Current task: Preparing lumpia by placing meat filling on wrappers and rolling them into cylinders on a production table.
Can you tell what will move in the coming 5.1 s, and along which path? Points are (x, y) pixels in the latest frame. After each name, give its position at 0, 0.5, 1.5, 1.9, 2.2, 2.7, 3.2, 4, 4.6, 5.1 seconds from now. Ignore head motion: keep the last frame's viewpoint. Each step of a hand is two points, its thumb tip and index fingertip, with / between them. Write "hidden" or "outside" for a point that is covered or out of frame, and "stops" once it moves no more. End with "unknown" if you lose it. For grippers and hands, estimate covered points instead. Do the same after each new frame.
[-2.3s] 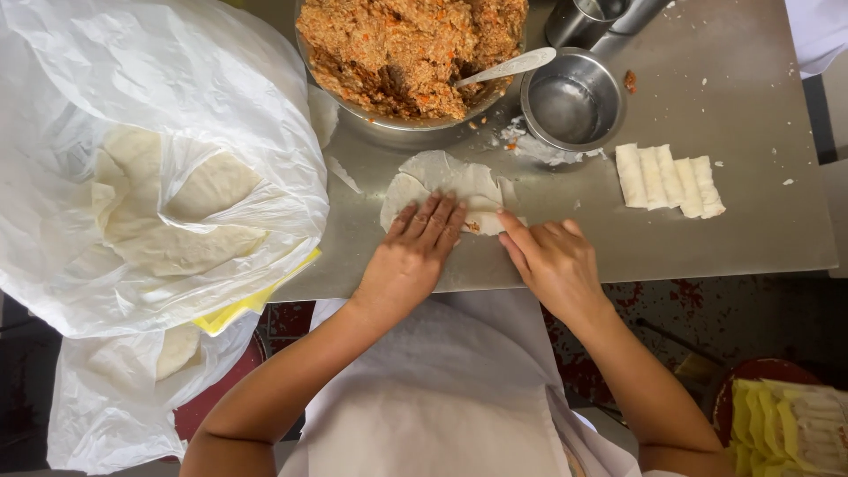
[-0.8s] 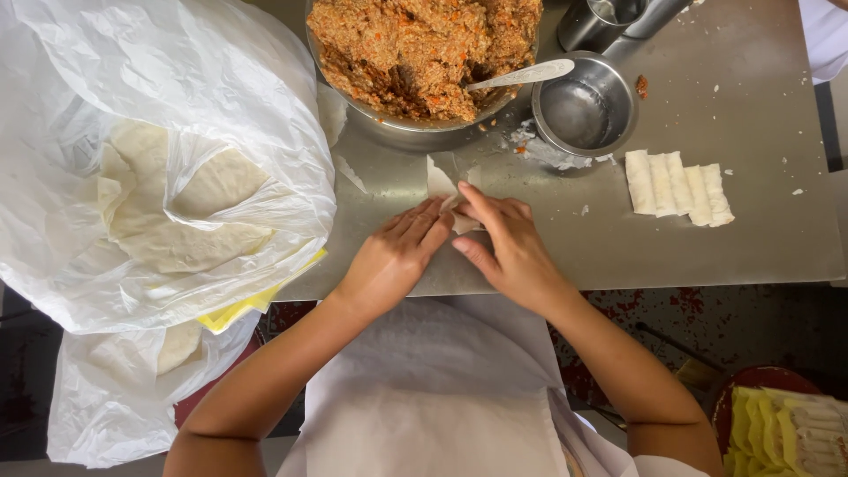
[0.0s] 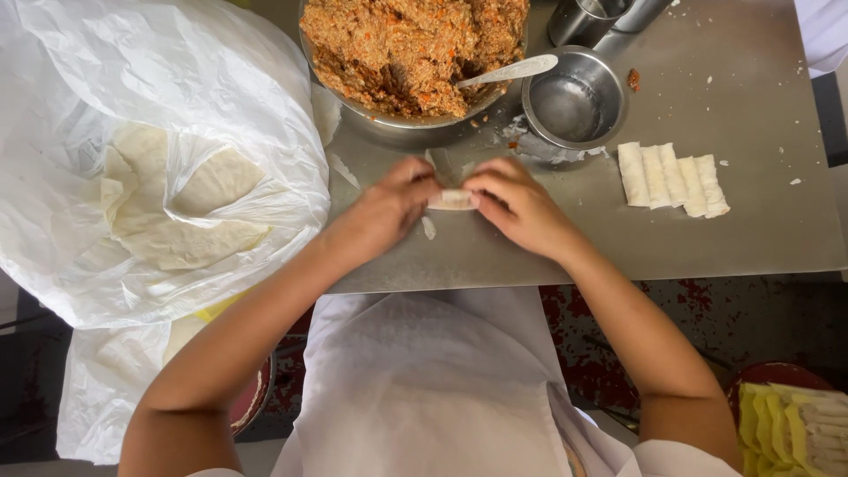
lumpia wrapper / roll: (452, 199) (449, 183) (451, 151) (466, 225) (616, 172) (671, 161) stops
lumpia wrapper / roll: hidden hidden hidden hidden hidden hidden hidden (278, 197) (454, 169) (485, 204)
stack of lumpia wrappers: (180, 199) (180, 199) (180, 199) (180, 199) (180, 199) (174, 200) (157, 199) (257, 204) (196, 183) (195, 185)
left hand: (435, 197)/(440, 200) (436, 196)/(442, 190) (433, 162)/(444, 146) (454, 235)/(465, 209) (378, 243)/(381, 216) (170, 270)/(181, 244) (116, 219)/(79, 195) (230, 223)/(218, 195) (140, 194)/(77, 168) (422, 220)/(434, 208)
right hand: (474, 195)/(463, 192) (467, 199)/(457, 183) (460, 160)/(456, 145) (473, 206)/(453, 178) (621, 196)/(634, 175) (514, 176)/(501, 151) (155, 188)/(99, 181) (287, 174)/(279, 151) (458, 146)/(462, 146) (553, 233)/(545, 185)

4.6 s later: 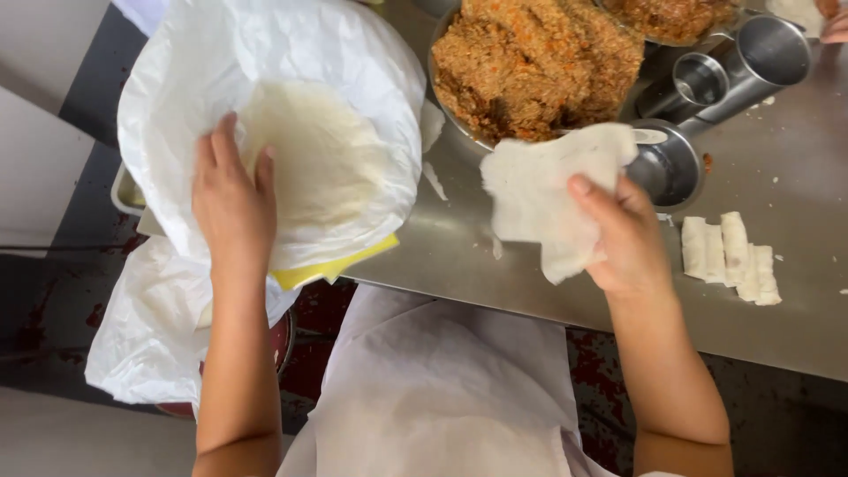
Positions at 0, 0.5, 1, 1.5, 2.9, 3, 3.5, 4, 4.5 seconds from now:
lumpia wrapper / roll: (554, 196) (582, 231) (534, 251) (529, 251) (528, 253) (529, 252) (528, 254) (528, 254) (536, 253)
metal fork: (641, 135) (641, 135) (641, 135) (641, 135) (581, 133) (582, 130) (573, 140) (573, 138) (577, 134)
left hand: (266, 154)/(231, 118) (528, 230)/(538, 223) (500, 304)/(518, 296) (497, 306)/(513, 301) (494, 308)/(511, 300) (490, 308)/(512, 301) (531, 411)/(546, 399) outside (490, 304)/(506, 295)
right hand: (569, 176)/(570, 177) (635, 271)/(641, 226) (617, 195)/(635, 175) (584, 185)/(574, 177) (566, 128)/(557, 132) (572, 124)/(566, 132) (566, 142)/(560, 148) (567, 136)/(563, 140) (576, 130)/(569, 141)

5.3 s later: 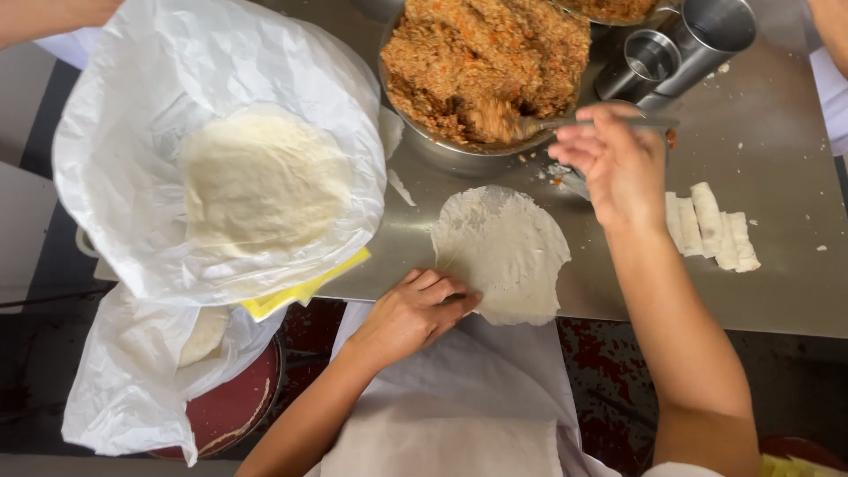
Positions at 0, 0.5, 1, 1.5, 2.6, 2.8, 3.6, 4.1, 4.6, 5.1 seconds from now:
lumpia wrapper / roll: (501, 254) (502, 247) (500, 250) (501, 257) (507, 223) (494, 226) (497, 236) (495, 224) (501, 211) (505, 192)
metal fork: (576, 123) (604, 255) (571, 222) (499, 129) (505, 136) stops
portion of meat filling: (498, 122) (493, 258) (498, 263) (498, 263) hidden hidden hidden hidden hidden hidden
left hand: (467, 310)/(473, 307) (454, 304)/(472, 298) (461, 307)/(474, 302) (465, 304)/(469, 309) (493, 268)/(510, 252) (463, 270)/(471, 259) (482, 230)/(486, 239) (491, 212)/(487, 223) (470, 206)/(483, 212) (482, 204)/(500, 178)
right hand: (597, 112)/(583, 115) (618, 249)/(601, 247) (579, 219)/(568, 216) (518, 129)/(503, 132) (541, 265)/(530, 256) (521, 260)/(504, 239) (519, 234)/(510, 226) (521, 221)/(504, 213) (519, 211)/(510, 203) (502, 200)/(504, 180)

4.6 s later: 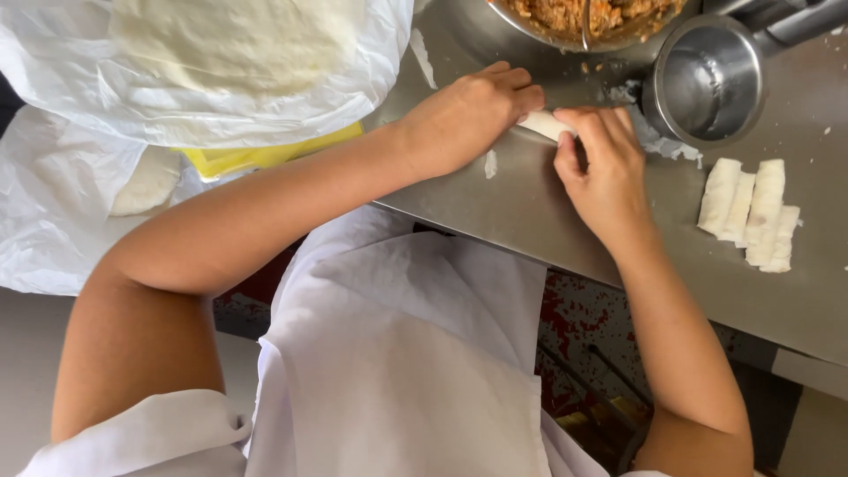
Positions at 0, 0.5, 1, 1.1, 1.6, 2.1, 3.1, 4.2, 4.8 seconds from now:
lumpia wrapper / roll: (545, 126) (553, 104) (547, 250) (574, 241) (804, 227) (787, 237) stops
stack of lumpia wrappers: (238, 33) (238, 33) (238, 33) (238, 33) (238, 33) (238, 33) (492, 165) (480, 164) (480, 126)
left hand: (507, 111)/(522, 122) (521, 113)/(556, 83) (542, 253)/(558, 234) (540, 234)/(553, 220) (542, 214)/(550, 209) (374, 100)/(381, 58) (394, 151)/(421, 132) (443, 215)/(449, 167) (429, 223)/(458, 171)
right hand: (567, 133)/(560, 118) (549, 113)/(561, 87) (573, 260)/(575, 225) (617, 267)/(627, 239) (797, 244)/(815, 222) (829, 249)/outside (456, 221)/(476, 179) (477, 216)/(475, 203) (437, 220)/(450, 192)

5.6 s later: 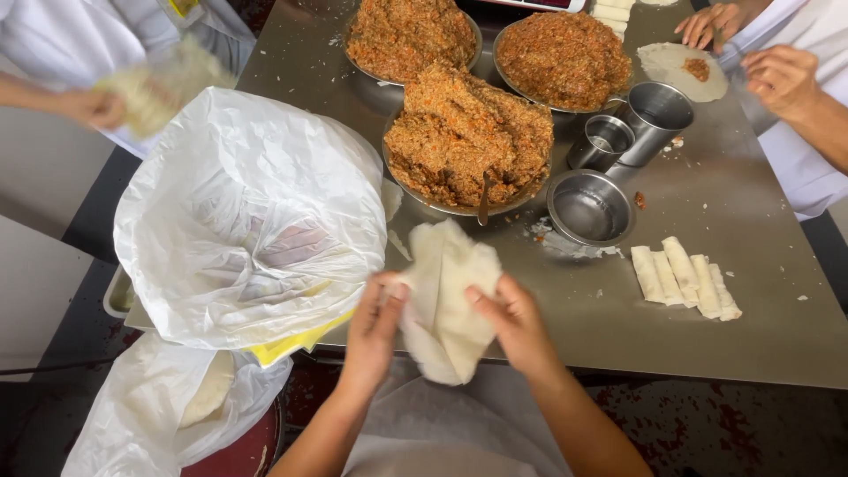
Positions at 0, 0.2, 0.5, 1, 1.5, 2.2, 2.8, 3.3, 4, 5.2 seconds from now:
lumpia wrapper / roll: (421, 318) (432, 312) (385, 293) (275, 277) (326, 330) (365, 351) (461, 295) (535, 307) (460, 288) (471, 293)
stack of lumpia wrappers: (457, 294) (473, 298) (461, 278) (483, 282) (299, 225) stops
metal fork: (484, 197) (484, 197) (484, 197) (484, 197) (484, 197) (484, 197) (484, 197) (484, 197) (484, 197) (514, 198)
left hand: (397, 283)/(408, 280) (430, 288)/(428, 274) (367, 274)/(375, 265) (238, 242)/(252, 224) (320, 294)/(317, 285) (353, 312)/(375, 309) (465, 344)/(466, 340) (461, 306)/(480, 303) (453, 345)/(463, 342) (448, 345)/(458, 336)
right hand: (474, 287)/(470, 269) (478, 270)/(473, 254) (477, 252)/(480, 255) (464, 259)/(465, 239) (328, 194)/(331, 200) (351, 349)/(328, 300) (491, 364)/(479, 303) (573, 298)/(562, 283) (469, 306)/(463, 254) (513, 192)/(501, 189)

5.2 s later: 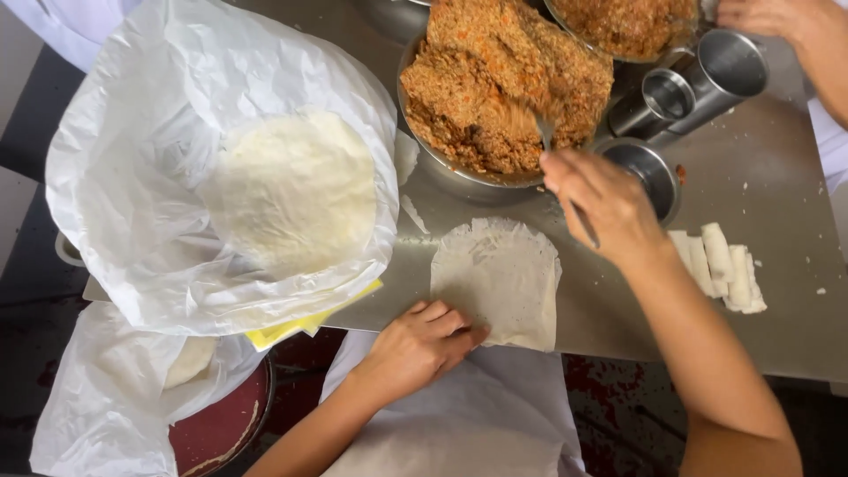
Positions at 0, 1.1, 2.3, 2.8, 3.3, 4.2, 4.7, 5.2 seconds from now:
lumpia wrapper / roll: (497, 282) (499, 281) (501, 284) (504, 280) (501, 277) (504, 282) (508, 256) (507, 259)
metal fork: (562, 179) (559, 182) (544, 177) (626, 197) (621, 289) (552, 171) stops
portion of meat filling: hidden hidden hidden (555, 184) (501, 298) (505, 297) hidden hidden
left hand: (468, 338)/(480, 329) (473, 337)/(483, 333) (481, 340)/(482, 340) (478, 337)/(483, 337) (478, 334)/(481, 338) (473, 335)/(482, 339) (505, 291)/(502, 285) (503, 300)/(521, 283)
right hand: (559, 170)/(548, 167) (554, 184)/(547, 172) (535, 168)/(529, 174) (646, 190)/(621, 186) (619, 282)/(597, 279) (553, 172)/(545, 159) (516, 299)/(513, 291) (559, 301)/(552, 282)

